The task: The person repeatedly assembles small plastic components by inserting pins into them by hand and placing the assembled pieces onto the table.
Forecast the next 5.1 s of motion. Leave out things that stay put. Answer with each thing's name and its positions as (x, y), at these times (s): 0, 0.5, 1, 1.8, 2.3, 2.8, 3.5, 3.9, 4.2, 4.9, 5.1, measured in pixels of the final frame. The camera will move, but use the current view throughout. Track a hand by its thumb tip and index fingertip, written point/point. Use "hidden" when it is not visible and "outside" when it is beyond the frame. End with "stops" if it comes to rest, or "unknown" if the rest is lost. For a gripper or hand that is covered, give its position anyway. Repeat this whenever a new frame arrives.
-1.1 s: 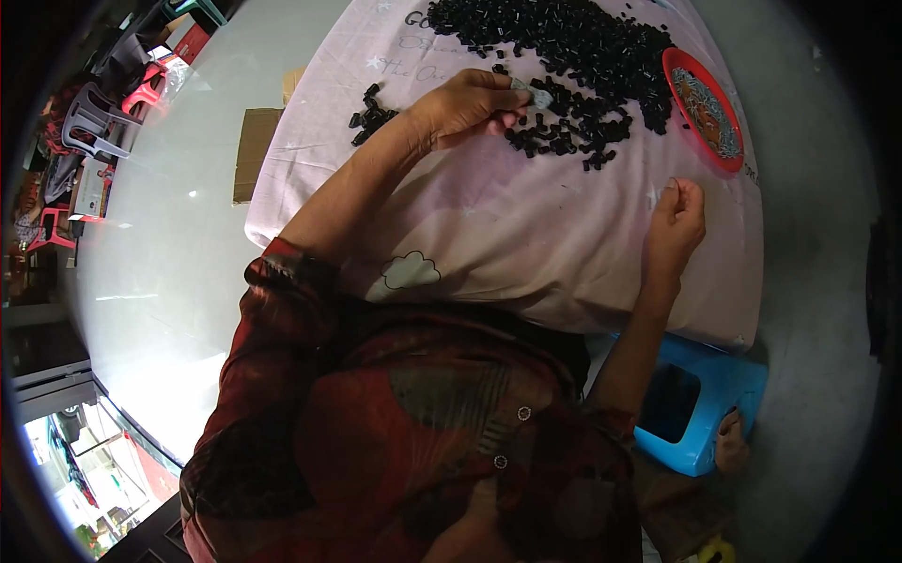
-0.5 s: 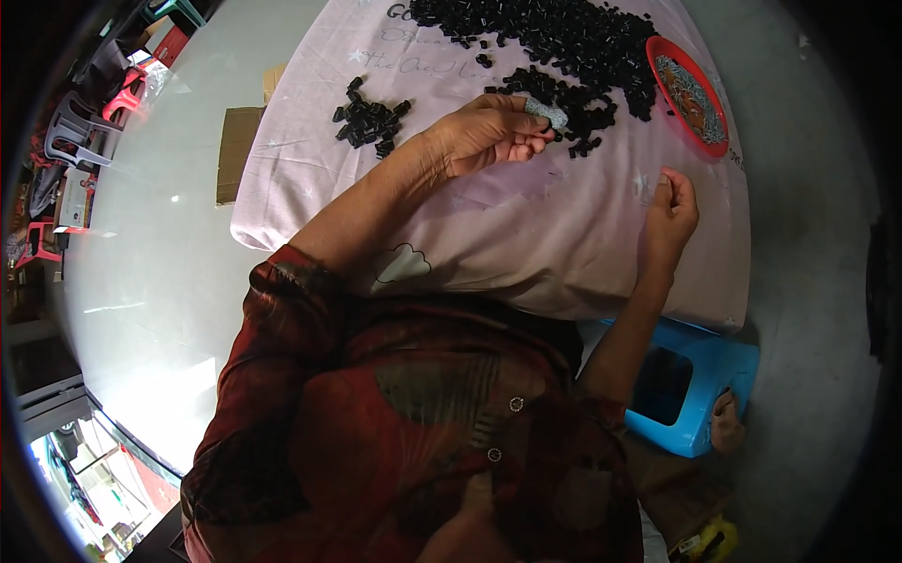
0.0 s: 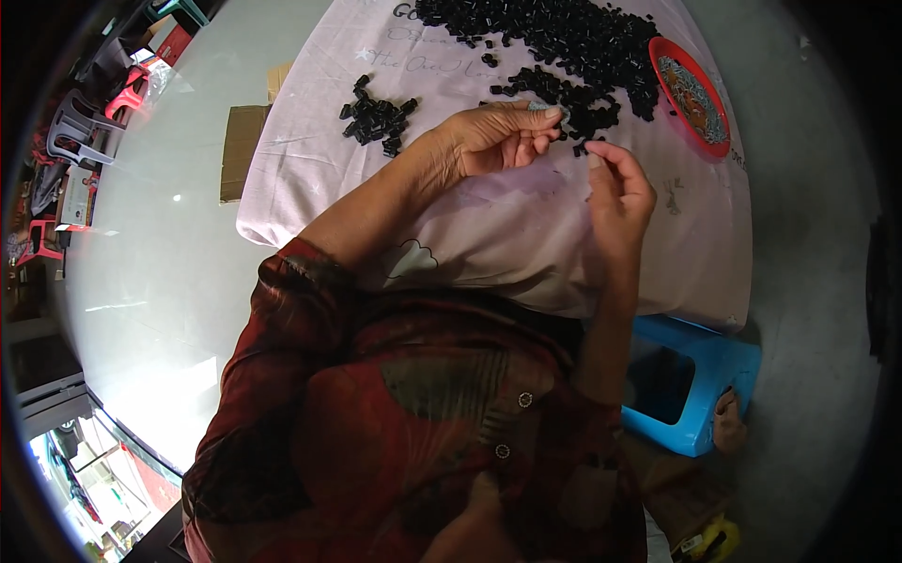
small black plastic component: (562, 124) (565, 133) (567, 136) (573, 144) (598, 148) (593, 143) (571, 143) (565, 149) (562, 153) hidden hidden
small black plastic component: hidden hidden hidden hidden hidden hidden (562, 140) (558, 146) (557, 147) (552, 166) (542, 170)
thin metal pin: (586, 149) (568, 141) (571, 143) hidden hidden hidden hidden hidden hidden hidden hidden
left hand: (554, 112)/(552, 122) (560, 119)/(555, 131) (560, 122)/(557, 129) (564, 141)/(558, 140) (504, 89)/(500, 77) (542, 123)/(548, 113) (556, 148)/(566, 134) (553, 154)/(561, 140) (554, 139)/(555, 126) (555, 177)/(542, 187) (546, 184)/(534, 195)
right hand: (598, 159)/(595, 144) (572, 145)/(585, 135) (573, 146)/(587, 148) (569, 155)/(579, 143) (593, 154)/(600, 137) (596, 152)/(593, 137) (575, 154)/(577, 139) (567, 157)/(566, 141) (558, 167)/(568, 140) (543, 183)/(557, 168) (533, 190)/(551, 184)

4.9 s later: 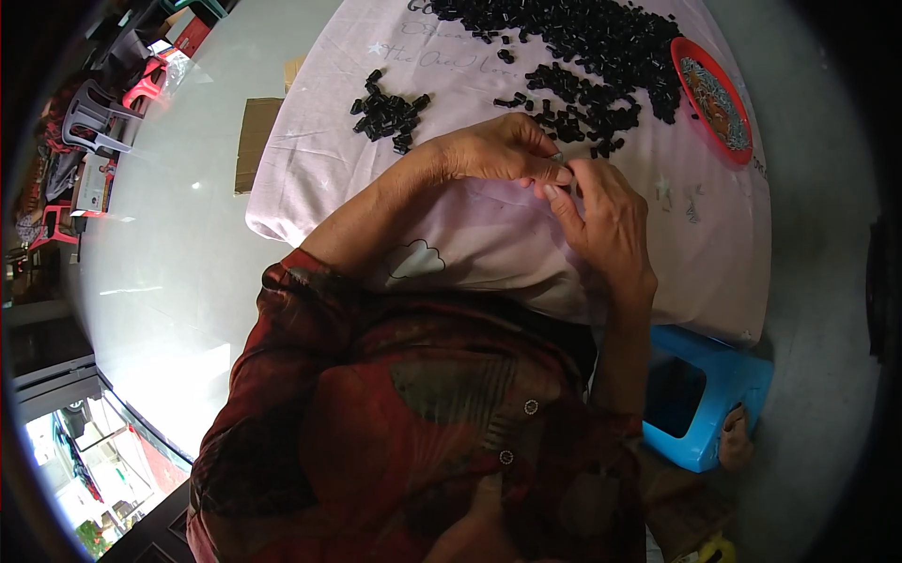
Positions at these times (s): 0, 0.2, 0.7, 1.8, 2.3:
left hand: (569, 179)/(556, 189) (560, 186)/(547, 197) (544, 187)/(535, 198) (554, 98)/(557, 87) (549, 90)/(545, 87)
right hand: (556, 185)/(572, 169) (546, 191)/(565, 186) (537, 194)/(552, 191) (677, 183)/(682, 179) (678, 183)/(682, 179)

